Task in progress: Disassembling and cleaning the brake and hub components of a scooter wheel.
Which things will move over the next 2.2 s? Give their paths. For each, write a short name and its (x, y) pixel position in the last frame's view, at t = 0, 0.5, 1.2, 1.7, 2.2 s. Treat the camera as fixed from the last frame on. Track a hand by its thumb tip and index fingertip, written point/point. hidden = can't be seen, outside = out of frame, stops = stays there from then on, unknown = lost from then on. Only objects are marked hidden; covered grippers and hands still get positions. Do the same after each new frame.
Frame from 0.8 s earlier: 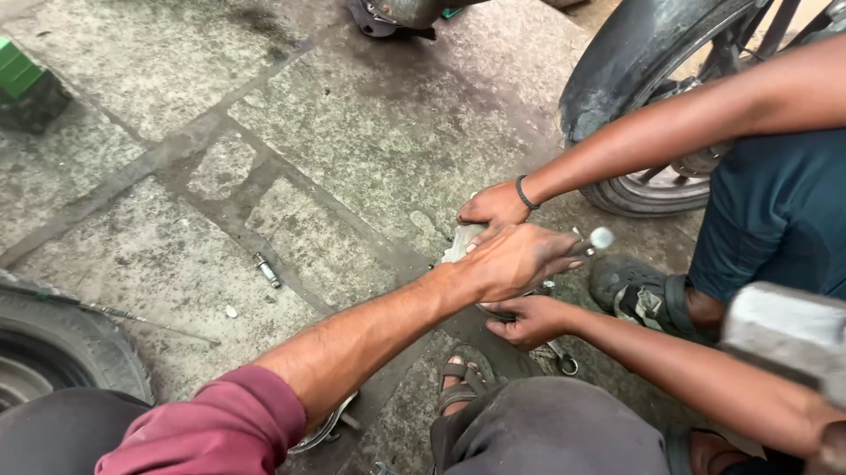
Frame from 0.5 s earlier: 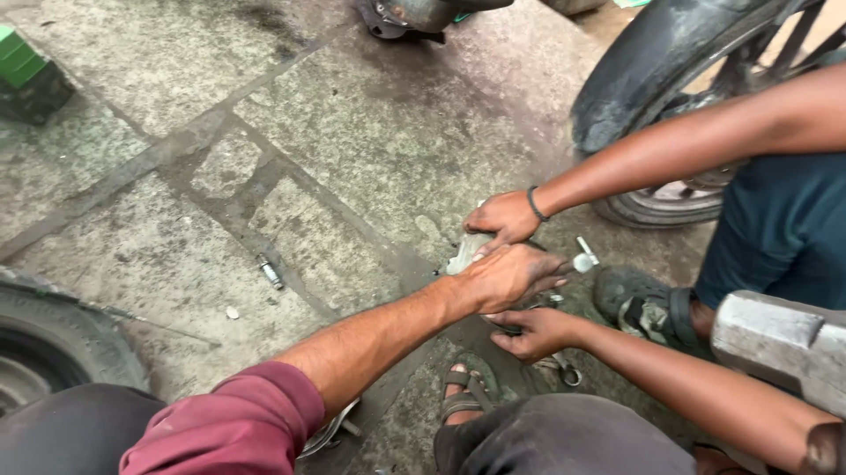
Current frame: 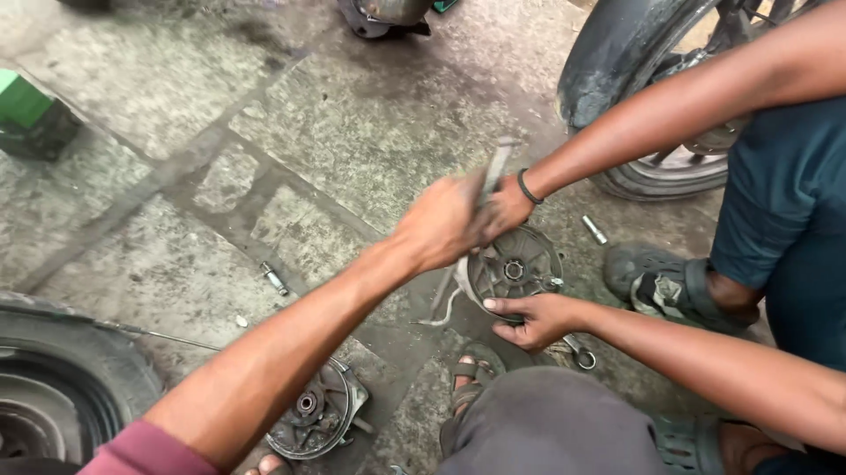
long steel axle bolt: (476, 215) (420, 253) (347, 284) (414, 285) (464, 258)
left hand: (491, 207)/(485, 191) (442, 253)/(426, 246) (375, 284)/(345, 294) (446, 263)/(430, 263) (473, 265)/(456, 264)
right hand: (496, 296)/(511, 307) (501, 296)/(501, 309) (547, 313)/(524, 306) (553, 317)/(523, 320) (529, 299)/(497, 301)

